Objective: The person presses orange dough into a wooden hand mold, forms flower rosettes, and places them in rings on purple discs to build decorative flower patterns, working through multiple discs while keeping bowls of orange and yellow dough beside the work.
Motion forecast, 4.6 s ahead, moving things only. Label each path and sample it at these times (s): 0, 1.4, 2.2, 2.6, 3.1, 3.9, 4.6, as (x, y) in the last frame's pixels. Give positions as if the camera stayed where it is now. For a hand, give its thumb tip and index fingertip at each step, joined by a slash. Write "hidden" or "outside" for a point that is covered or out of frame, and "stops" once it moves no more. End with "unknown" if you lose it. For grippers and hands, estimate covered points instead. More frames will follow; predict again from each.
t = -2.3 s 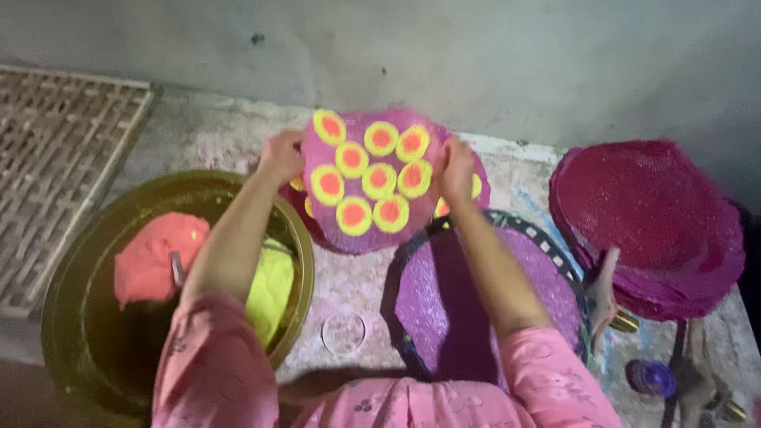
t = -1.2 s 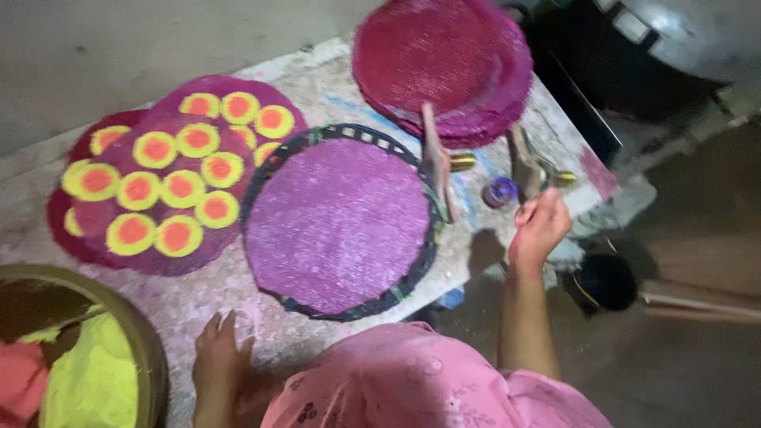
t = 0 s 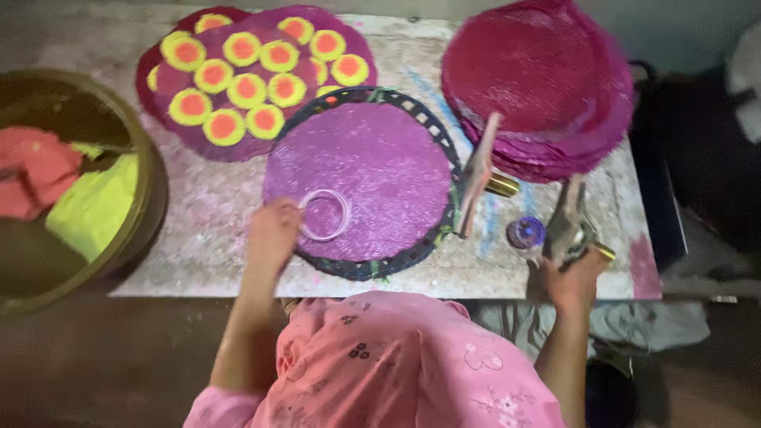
thin white ring: (322, 215) (303, 205) stops
wooden dough press with white plunger and brass barrel: (479, 178) (366, 159) (335, 312) (261, 244) (129, 193) outside (9, 170)
darker wooden dough press with brass nozzle: (571, 232) (554, 228) stops
left hand: (301, 211)/(296, 207) (244, 211)/(223, 165) (289, 292)/(308, 275) (120, 261)/(205, 259) (1, 258)/(21, 224) outside outside
right hand: (540, 257)/(595, 239) (343, 203)/(356, 174) (346, 340)/(367, 320) (370, 227)/(367, 214) outside outside outside

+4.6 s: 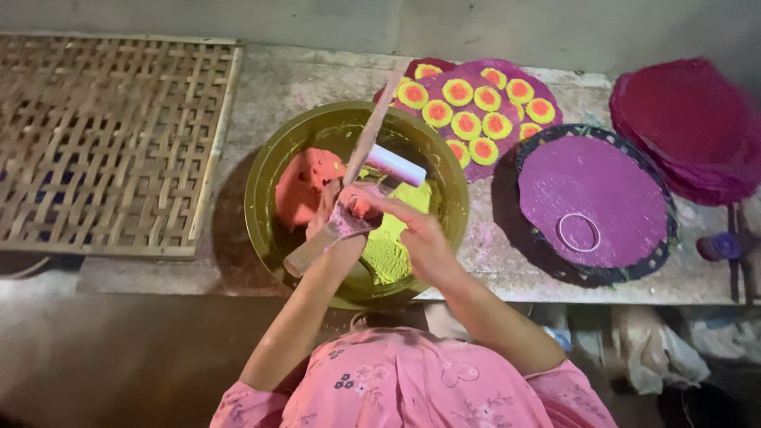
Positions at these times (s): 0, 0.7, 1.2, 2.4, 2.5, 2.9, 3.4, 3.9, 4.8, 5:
wooden dough press with white plunger and brass barrel: (354, 200) (242, 154) (238, 159) (278, 166) (283, 170) (304, 190) (289, 165) (289, 166) (261, 156) (258, 144)
dough knife with brown handle: hidden (345, 173) (322, 169) (358, 187) (357, 179) (312, 187) (316, 154) (312, 157) (310, 146) (251, 107)
lump of orange dough: (307, 187) (307, 187) (307, 187) (275, 155) (269, 153) (172, 91) stops
left hand: (373, 209)/(360, 183) (268, 160)/(258, 153) (265, 167)/(252, 154) (297, 190)/(279, 146) (301, 207)/(285, 145) (306, 220)/(314, 190) (306, 173)/(307, 148) (305, 192)/(292, 151) (272, 157)/(265, 141) (273, 137)/(251, 116)
right hand: (404, 245)/(370, 208) (331, 192)/(329, 178) (365, 187)/(363, 183) (385, 196)/(372, 191) (379, 188)/(374, 182) (348, 203)/(334, 186) (342, 181)/(330, 169) (313, 185)/(309, 167) (356, 177)/(339, 155) (298, 144)/(283, 104)

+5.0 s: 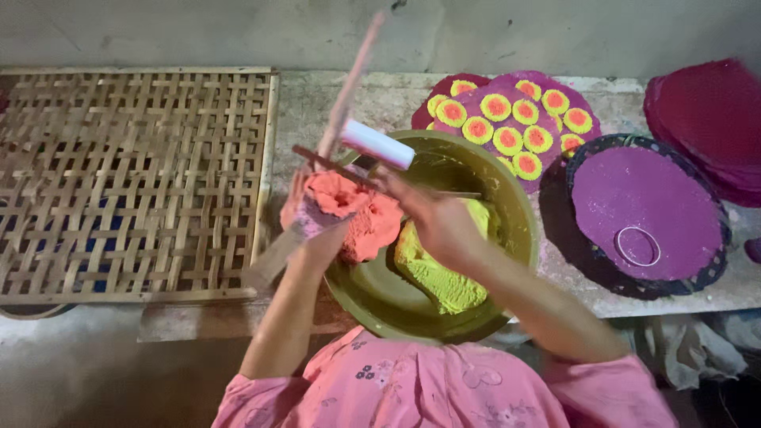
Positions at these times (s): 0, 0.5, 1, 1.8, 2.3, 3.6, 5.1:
wooden dough press with white plunger and brass barrel: (323, 190) (337, 178) (328, 171) (425, 230) (678, 373) outside (693, 224)
dough knife with brown handle: (357, 176) (403, 192) (387, 204) (405, 218) (416, 228) stops
left hand: (339, 182)/(315, 162) (356, 197)/(339, 159) (344, 184)/(308, 129) (407, 272)/(429, 255) (650, 381)/(649, 344) (591, 223)/(583, 219) (613, 182)/(621, 179)
right hand: (397, 205)/(382, 168) (421, 214)/(411, 188) (403, 227)/(391, 203) (488, 211)/(463, 172) outside outside (743, 235)/(727, 275)

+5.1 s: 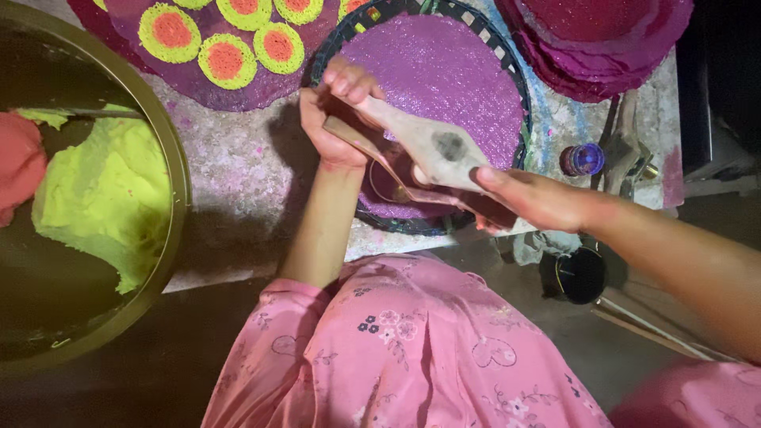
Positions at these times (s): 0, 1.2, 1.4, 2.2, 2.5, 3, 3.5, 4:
thin white ring: (392, 181) (392, 181) (392, 181) (392, 181) (392, 181) (369, 150) (375, 166) (375, 166)
wooden dough press with white plunger and brass barrel: (428, 155) (418, 158) (497, 151) (596, 192) (590, 188) (568, 182) (424, 175) (377, 137)
left hand: (321, 88)/(328, 84) (323, 89)/(336, 92) (388, 117)/(396, 82) (347, 127)/(288, 60) (351, 177)/(323, 127) (364, 180)/(367, 175) (289, 77)/(344, 78) (232, 70)/(270, 89)
right hand: (484, 171)/(474, 215) (470, 180)/(485, 218) (547, 181)/(523, 213) (631, 251)/(548, 212) (628, 248)/(543, 210) (604, 238)/(528, 198) (470, 177)/(449, 216) (415, 146)/(434, 180)

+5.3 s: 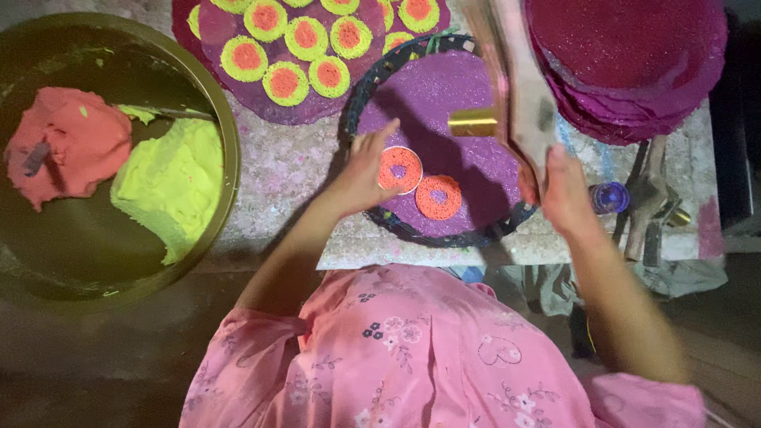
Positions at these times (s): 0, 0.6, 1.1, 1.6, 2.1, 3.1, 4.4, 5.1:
thin white ring: (398, 170) (407, 110) (398, 106) stops
wooden dough press with white plunger and brass barrel: (523, 119) (610, 179) (531, 327) (292, 237) (169, 170) (94, 180) outside outside
dough knife with brown handle: (36, 158) (36, 158) (36, 158) (36, 158) (36, 158) (36, 158) (91, 170) (128, 244)
lump of orange dough: (69, 143) (69, 143) (69, 143) (69, 143) (69, 143) (69, 143) (69, 143) outside
left hand: (402, 190)/(394, 119) (438, 161)/(446, 64) (527, 343)/(535, 321) (282, 248)/(287, 221) (170, 219)/(177, 194) (126, 200)/(114, 183) outside outside
right hand: (559, 147)/(523, 176) (587, 234)/(559, 238) (627, 359)/(619, 287) (522, 321)/(530, 288) (152, 191)/(109, 147) (179, 226)/(156, 210) (112, 202)/(112, 183) (112, 259)/(121, 253)

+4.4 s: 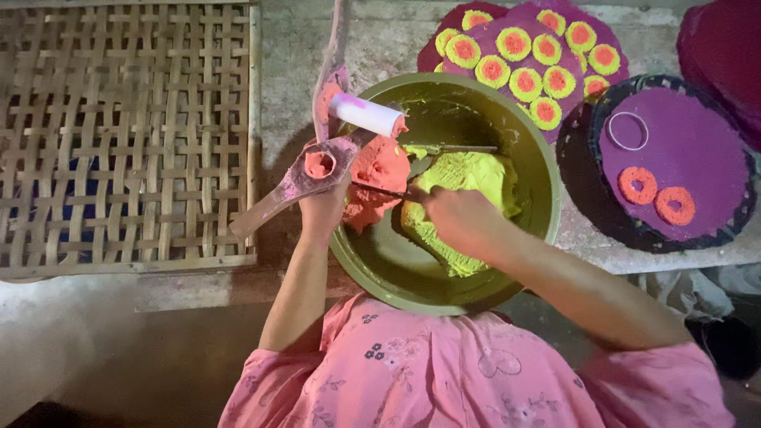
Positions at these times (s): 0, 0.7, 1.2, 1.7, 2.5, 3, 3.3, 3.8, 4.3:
wooden dough press with white plunger and brass barrel: (321, 155) (333, 150) (390, 185) (401, 192) (338, 150) (360, 140) (357, 149) (387, 172) (356, 172)
dough knife with brown handle: (398, 194) (446, 253) (446, 173) (453, 198) (428, 167) (420, 174) (429, 178) (439, 177) (417, 182)
lump of orange dough: (376, 181) (379, 196) (389, 204) stops
left hand: (346, 164)/(336, 145) (361, 153)/(348, 142) (415, 199)/(414, 169) (412, 210)/(410, 175) (365, 157)/(350, 133) (379, 158)/(348, 106) (366, 161)/(337, 98) (399, 186)/(386, 132) (367, 172)/(371, 144)
right hand: (443, 216)/(430, 201) (469, 260)/(448, 259) (465, 186)/(461, 183) (463, 223)/(446, 201) (476, 199)/(462, 164) (435, 198)/(426, 173) (444, 196)/(430, 173) (456, 191)/(452, 193) (473, 205)/(459, 180)

